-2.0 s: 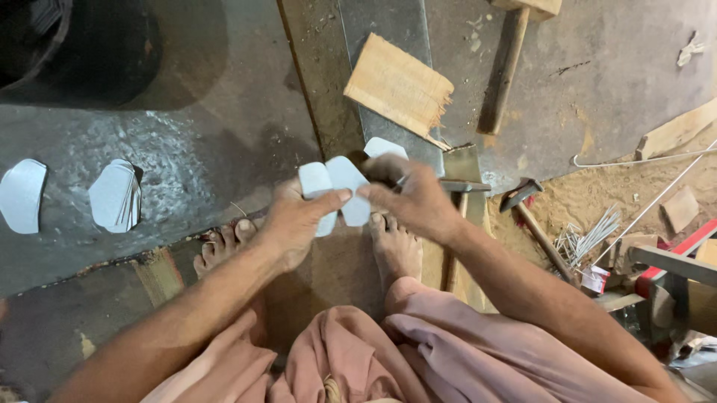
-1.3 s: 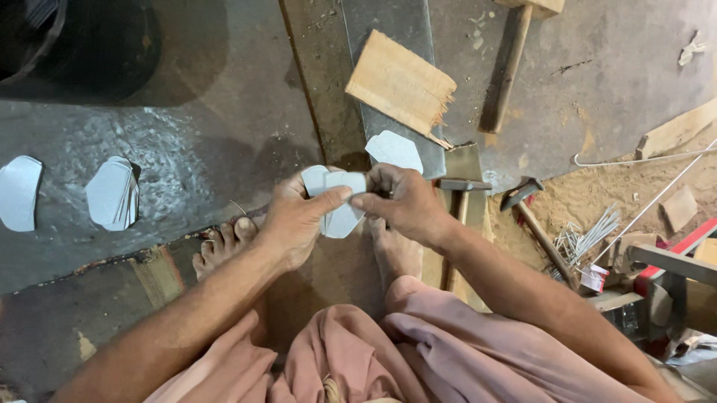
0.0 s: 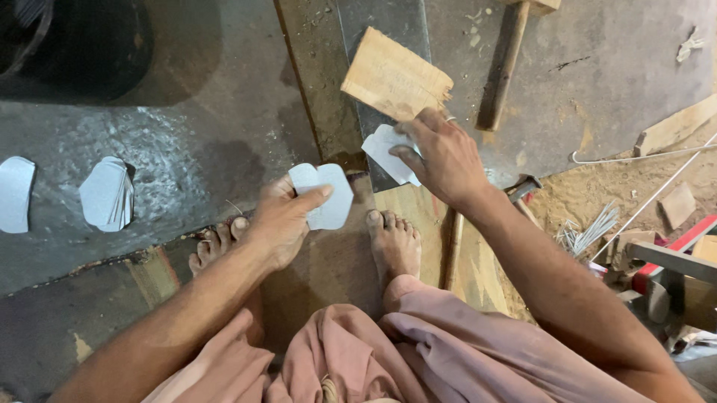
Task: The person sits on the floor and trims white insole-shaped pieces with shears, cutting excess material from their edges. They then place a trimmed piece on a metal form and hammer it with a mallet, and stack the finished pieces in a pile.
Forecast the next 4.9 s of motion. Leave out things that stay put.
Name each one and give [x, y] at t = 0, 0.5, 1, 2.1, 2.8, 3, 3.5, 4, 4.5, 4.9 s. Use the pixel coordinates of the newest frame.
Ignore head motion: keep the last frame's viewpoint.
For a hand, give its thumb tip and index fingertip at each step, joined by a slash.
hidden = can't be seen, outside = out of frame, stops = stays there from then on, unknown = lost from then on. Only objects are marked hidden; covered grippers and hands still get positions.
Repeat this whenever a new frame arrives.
stack of white cut plates: [322, 196] [315, 191] [321, 192] [398, 146] [393, 166] [402, 149] [362, 186] [320, 219] outside outside
left hand: [327, 189]/[328, 177] [310, 175]/[324, 164] [311, 170]/[331, 165] [381, 148]/[374, 136] [372, 173]/[368, 155] [366, 153]/[356, 132] [349, 159]/[354, 165] [313, 182]/[322, 182] outside [49, 175]/[21, 168]
right hand: [393, 150]/[400, 130] [404, 146]/[407, 139] [390, 154]/[389, 147] [432, 145]/[430, 139] [403, 182]/[419, 146] [412, 166]/[416, 154] [363, 235]/[378, 187] [334, 252]/[330, 193] [357, 199]/[364, 183] [370, 192]/[374, 182]

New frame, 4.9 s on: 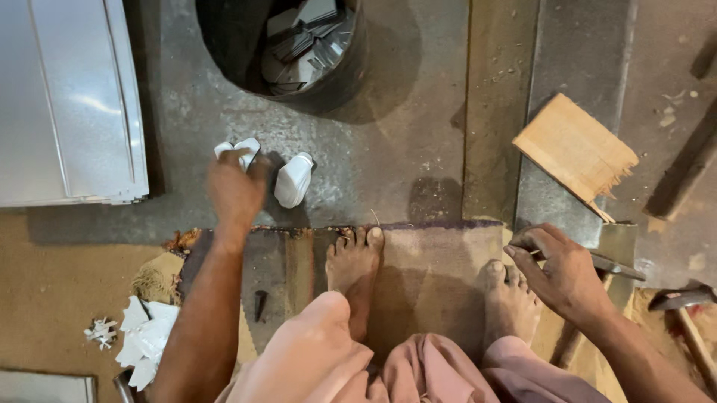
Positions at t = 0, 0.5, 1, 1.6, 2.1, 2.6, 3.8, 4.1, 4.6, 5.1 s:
stack of white cut plates: [225, 154] [230, 169] stops
stack of white cut plates: hidden [310, 178] [314, 183] [324, 192] [449, 256] [472, 251] [469, 248] [469, 248] [460, 244] [432, 209]
thin stack of white cut plates: hidden hidden hidden hidden hidden hidden hidden hidden [480, 238] [495, 236]
left hand: [265, 165]/[251, 156] [313, 190]/[295, 165] [318, 198]/[300, 179] [323, 202]/[313, 193] [457, 255]/[458, 243] [476, 257]/[485, 233] [473, 241]/[476, 228] [473, 242]/[478, 227] [469, 239]/[474, 222] [445, 225]/[439, 208]
right hand: [512, 253]/[517, 244] [511, 254]/[513, 246] [513, 253]/[516, 246] [513, 254]/[518, 247] [457, 299]/[462, 223] [467, 306]/[490, 218] [479, 271]/[486, 243] [483, 273]/[486, 244] [497, 251]/[500, 243] [511, 245]/[511, 244]

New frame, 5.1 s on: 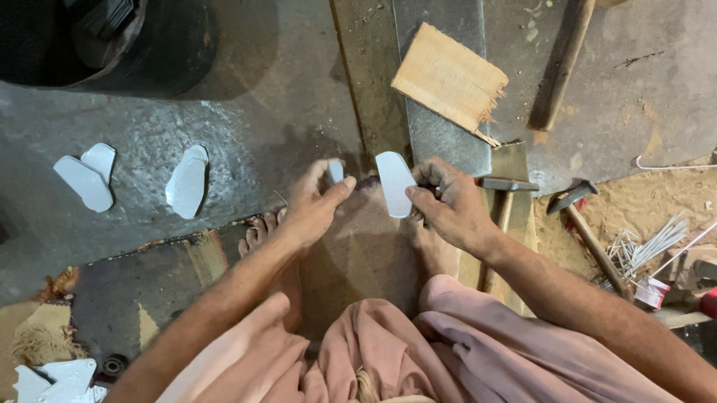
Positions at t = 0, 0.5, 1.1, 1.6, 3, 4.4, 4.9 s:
stack of white cut plates: [335, 172] [262, 175] stops
thin stack of white cut plates: [395, 185] [392, 176] [198, 218] hidden hidden [405, 194] [419, 202]
broken wooden board: [449, 78] [449, 78] [448, 74] [419, 70] [410, 74] stops
steel ball bearing ring: [114, 365] [114, 365] [114, 365] [114, 365] [450, 197] [426, 126] [426, 126]
left hand: [349, 185]/[341, 169] [370, 177]/[358, 172] [180, 209]/[173, 215] outside [119, 312]/[83, 299] [421, 95]/[456, 141] [420, 180]/[431, 182]
right hand: [411, 190]/[413, 189] [409, 192]/[413, 178] [464, 125]/[477, 63] [406, 116]/[407, 84] [428, 184]/[444, 161] [406, 219]/[443, 134] [412, 243]/[444, 161]

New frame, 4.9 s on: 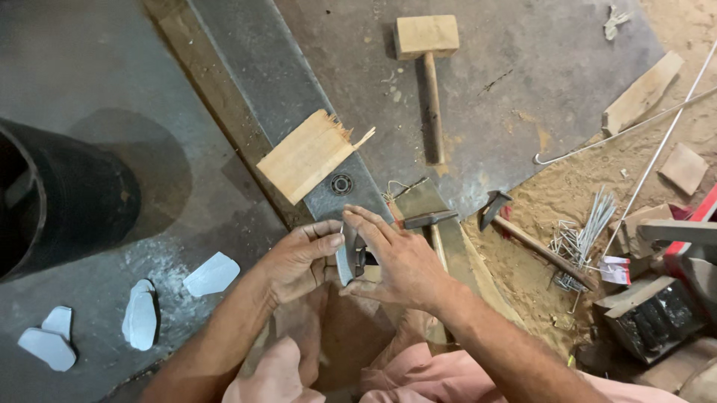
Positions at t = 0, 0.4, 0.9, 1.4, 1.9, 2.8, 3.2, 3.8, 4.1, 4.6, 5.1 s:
thin stack of white cut plates: [345, 254] [329, 240] [338, 185] [339, 183] [339, 184] [314, 170] [333, 182] [332, 179] [318, 175] [310, 170] [309, 168]
steel hammer with light wooden handle: [438, 246] [438, 246] [438, 246] [438, 246] [438, 246] [438, 246] [440, 248] [427, 258] [402, 261] [379, 227] [389, 221]
left hand: [338, 235]/[355, 232] [330, 234]/[333, 215] [328, 182]/[339, 173] [328, 181]/[338, 174] [336, 183]/[342, 165] [342, 180]/[338, 163] [336, 174]/[332, 158] [332, 171]/[329, 162] [341, 180]/[339, 168] [346, 188]/[344, 171] [345, 188]/[340, 170]
right hand: [353, 294]/[351, 212] [343, 272]/[351, 196] [344, 176]/[346, 177] [345, 175]/[348, 173] [347, 178]/[354, 172] [345, 180]/[355, 151] [439, 263]/[453, 260] [389, 256]/[392, 248] [420, 303]/[438, 303] [420, 261]/[427, 254] [433, 259]/[443, 257]

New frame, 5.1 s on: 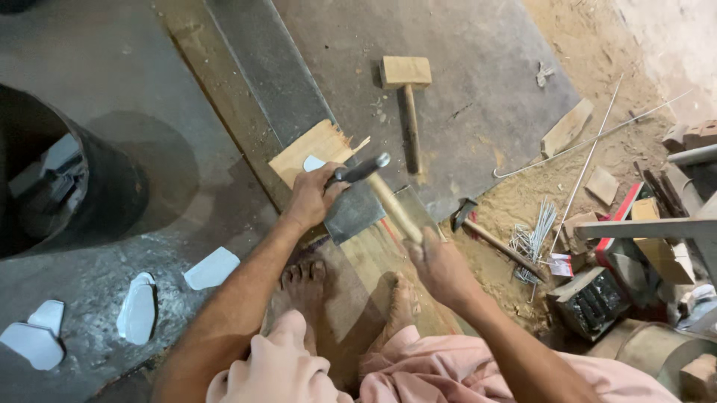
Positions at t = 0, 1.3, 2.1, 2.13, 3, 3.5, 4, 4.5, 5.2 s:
thin stack of white cut plates: [316, 166] [318, 165] [337, 179] [338, 178] [335, 179] [324, 175] [328, 175] [334, 183] [327, 167]
dark steel punch: [335, 177] [335, 178] [314, 158] [315, 159] [301, 170] [289, 170] [289, 153] [324, 157] [339, 172]
steel hammer with light wooden handle: [390, 201] [391, 207] [391, 204] [397, 203] [429, 282] [429, 282] [429, 282] [429, 282] [426, 252]
left hand: [346, 183]/[342, 169] [341, 181]/[337, 168] [330, 159]/[332, 164] [332, 157]/[334, 164] [333, 172]/[324, 171] [319, 170]/[311, 171] [292, 152]/[291, 144] [328, 160]/[330, 153] [344, 181]/[346, 170]
right hand: [423, 236]/[429, 236] [411, 245]/[426, 243] [409, 241]/[421, 248] [412, 241]/[421, 251] [343, 210]/[362, 183] [344, 173]/[343, 172] [344, 172]/[348, 174] [348, 173]/[351, 173] [420, 283]/[432, 291]

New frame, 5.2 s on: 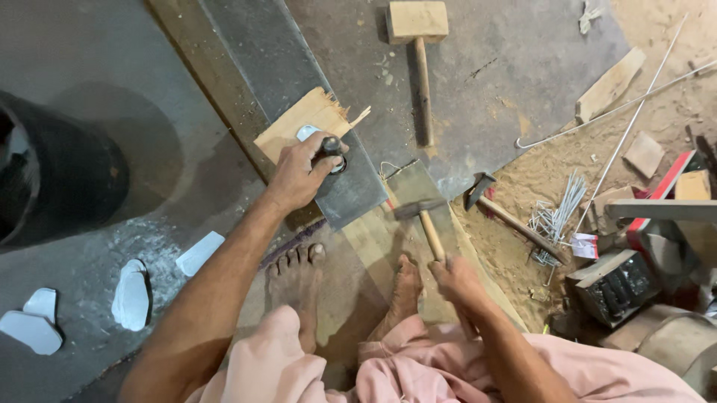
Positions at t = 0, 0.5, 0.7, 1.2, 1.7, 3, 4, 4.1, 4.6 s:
thin stack of white cut plates: [317, 143] [313, 139] [318, 146] [319, 147] [319, 145] [329, 154] [198, 199] [123, 275] outside
dark steel punch: [330, 149] [335, 155] [327, 143] [326, 147] [328, 148] [307, 131] [160, 214] [79, 297] outside
steel hammer with light wooden handle: [431, 235] [457, 234] [418, 154] [485, 122] [585, 84] [381, 183] [432, 209] [431, 208] [431, 204]
left hand: [337, 160]/[339, 146] [339, 165]/[337, 148] [339, 158]/[338, 144] [338, 158]/[337, 146] [341, 162]/[339, 149] [313, 128]/[316, 126] [181, 210]/[176, 205] [111, 277]/[105, 278] outside
right hand: [425, 264]/[438, 272] [420, 231]/[421, 224] [440, 204]/[445, 210] [507, 203]/[486, 208] [503, 214]/[489, 216] [399, 221]/[420, 220] [439, 222]/[448, 225] [438, 218]/[449, 223] [440, 213]/[451, 224]

